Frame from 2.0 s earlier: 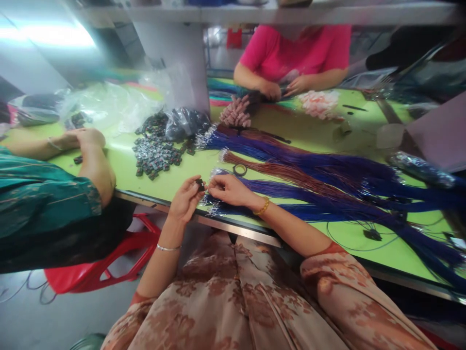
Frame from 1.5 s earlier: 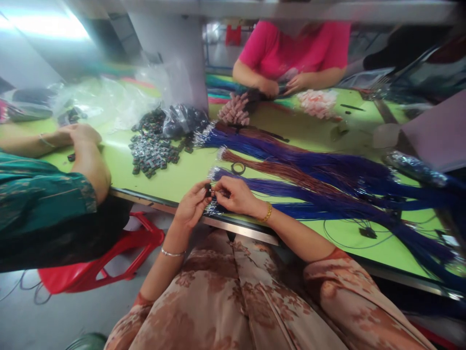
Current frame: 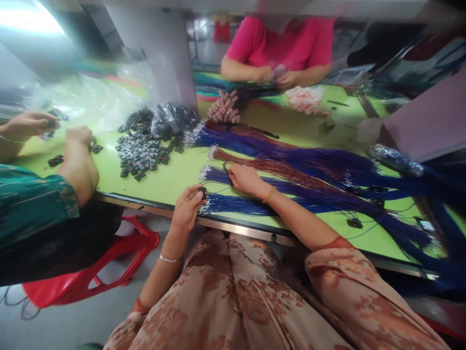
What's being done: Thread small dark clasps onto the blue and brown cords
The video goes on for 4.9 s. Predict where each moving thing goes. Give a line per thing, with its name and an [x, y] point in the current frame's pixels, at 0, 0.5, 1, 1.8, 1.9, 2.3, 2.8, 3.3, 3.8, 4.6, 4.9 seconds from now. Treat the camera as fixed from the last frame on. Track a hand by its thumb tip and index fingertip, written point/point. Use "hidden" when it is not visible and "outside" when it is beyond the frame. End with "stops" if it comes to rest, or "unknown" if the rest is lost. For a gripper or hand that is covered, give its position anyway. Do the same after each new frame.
small black clasp: [202, 193] [206, 192] [207, 188] [208, 188] [210, 187] [216, 188] [218, 185] [218, 186] [219, 185] [222, 186] [223, 186]
brown cord: hidden hidden hidden hidden hidden hidden [306, 172] [308, 169] [306, 177] [303, 187] [303, 187]
left hand: [204, 193]/[201, 188] [206, 193]/[203, 187] [207, 190]/[205, 184] [209, 189]/[207, 184] [211, 190]/[208, 184] [219, 190]/[213, 184] [218, 187]/[214, 182] [219, 186]/[214, 182] [218, 185]/[214, 180] [222, 186]/[218, 181] [224, 185]/[219, 181]
right hand: [230, 177]/[231, 176] [230, 171]/[229, 173] [214, 181]/[216, 184] [217, 191]/[219, 194] [217, 191]/[220, 194] [221, 192]/[222, 195] [229, 156]/[231, 157] [240, 145]/[239, 145] [225, 170]/[225, 173] [229, 186]/[228, 186] [228, 186]/[227, 185]

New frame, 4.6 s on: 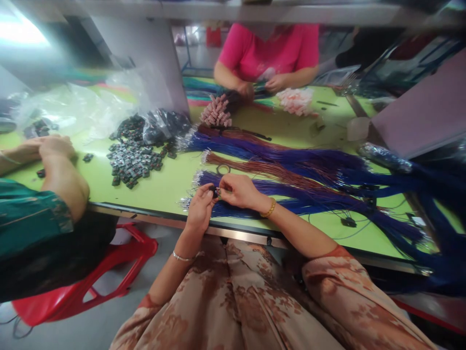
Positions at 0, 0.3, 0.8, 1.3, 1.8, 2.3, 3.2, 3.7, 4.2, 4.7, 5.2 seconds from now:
small black clasp: [215, 192] [216, 192] [225, 182] hidden hidden hidden hidden hidden hidden hidden hidden
small black clasp: hidden hidden hidden hidden hidden [160, 162] [169, 175] [175, 186] [191, 195] [193, 195] [195, 198]
left hand: [214, 191]/[211, 187] [216, 191]/[212, 186] [215, 186]/[213, 178] [208, 186]/[206, 178] [198, 183]/[202, 177] [158, 165]/[161, 160] unknown
right hand: [222, 191]/[222, 191] [221, 191]/[220, 190] [236, 182]/[236, 183] [362, 193]/[376, 197] [251, 201]/[250, 202] [241, 205]/[245, 208] [208, 213]/[208, 216] [199, 209]/[199, 211] [201, 202]/[204, 204] stops

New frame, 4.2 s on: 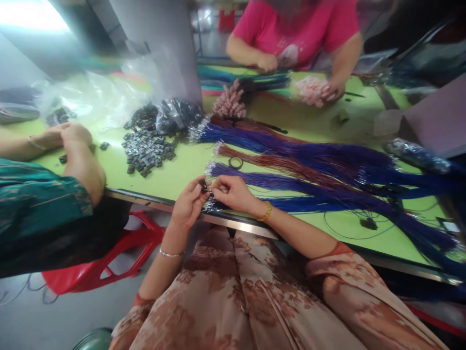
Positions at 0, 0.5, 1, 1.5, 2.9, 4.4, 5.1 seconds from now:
small black clasp: [203, 185] [205, 185] [207, 189] [210, 193] [221, 195] [218, 190] [219, 191]
purple cord: hidden hidden hidden hidden [327, 184] [299, 191] [301, 193]
left hand: [201, 186]/[203, 178] [206, 188]/[207, 180] [209, 191]/[207, 184] [213, 194]/[210, 187] [226, 197]/[224, 192] [216, 189]/[216, 183] [221, 190]/[218, 186]
right hand: [214, 192]/[216, 194] [216, 192]/[218, 194] [215, 193]/[216, 196] [217, 196]/[219, 199] [261, 151]/[265, 151] [225, 189]/[234, 195] [223, 195]/[225, 196]

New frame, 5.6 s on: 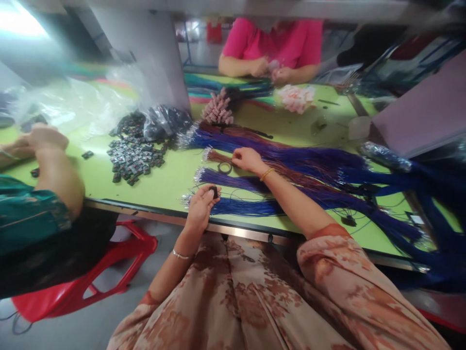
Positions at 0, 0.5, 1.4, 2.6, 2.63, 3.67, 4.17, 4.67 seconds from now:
brown cord: [299, 177] [298, 173] [292, 186] [291, 191] [290, 191] hidden hidden hidden
left hand: [215, 190]/[213, 187] [215, 191]/[214, 188] [212, 190]/[212, 187] [215, 191]/[212, 186] [215, 191]/[212, 185] [194, 187]/[200, 181] [139, 182]/[139, 180] [132, 181]/[126, 172]
right hand: [235, 159]/[235, 159] [238, 151]/[237, 153] [221, 190]/[223, 191] [220, 196]/[219, 192] [222, 196]/[221, 191] [256, 196]/[255, 199] [244, 198]/[245, 198] [228, 194]/[227, 196]

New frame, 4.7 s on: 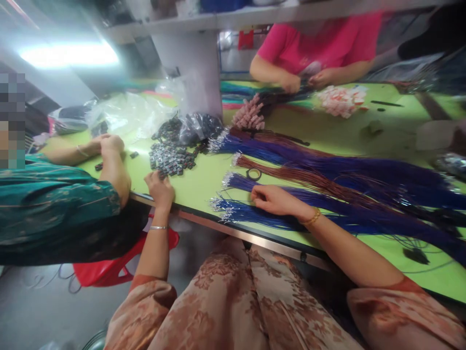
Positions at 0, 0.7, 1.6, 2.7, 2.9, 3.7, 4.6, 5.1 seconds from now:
small black clasp: [162, 176] [178, 186] [214, 198] [222, 203] [223, 201] [234, 203] [238, 202] [238, 201]
blue cord: hidden [316, 218] [314, 224] [312, 225] [313, 223] [320, 227] [327, 227] hidden
purple cord: hidden hidden hidden hidden hidden [336, 208] [326, 200] [328, 205]
left hand: [167, 179]/[163, 171] [183, 188]/[181, 182] [213, 200]/[215, 192] [224, 203]/[223, 199] [226, 202]/[224, 196] [236, 203]/[234, 197] [241, 201]/[238, 196] [236, 199]/[235, 194]
right hand: [257, 201]/[256, 203] [240, 199]/[236, 197] [228, 205]/[229, 208] [230, 206]/[230, 209] [231, 205]/[232, 208] [265, 183]/[264, 185] [236, 174]/[235, 171] [244, 199]/[246, 202]

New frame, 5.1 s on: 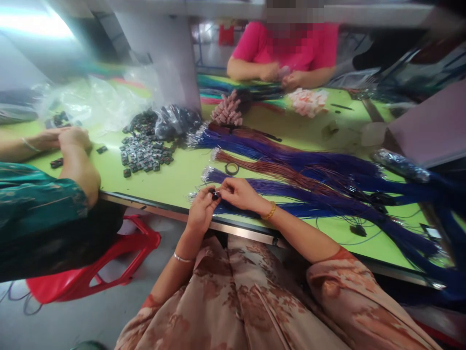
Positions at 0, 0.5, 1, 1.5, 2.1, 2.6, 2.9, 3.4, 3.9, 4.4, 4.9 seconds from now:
brown cord: hidden hidden hidden hidden hidden hidden [308, 178] [312, 175] [302, 178] [300, 189] [299, 189]
right hand: [221, 192]/[223, 195] [221, 197]/[224, 200] [219, 198]/[220, 198] [221, 195]/[222, 196] [220, 197]/[221, 199] [222, 193]/[222, 196] [244, 157]/[242, 158] [251, 153]/[253, 154] [222, 169]/[223, 172] [226, 189]/[229, 194] [227, 189]/[230, 194]

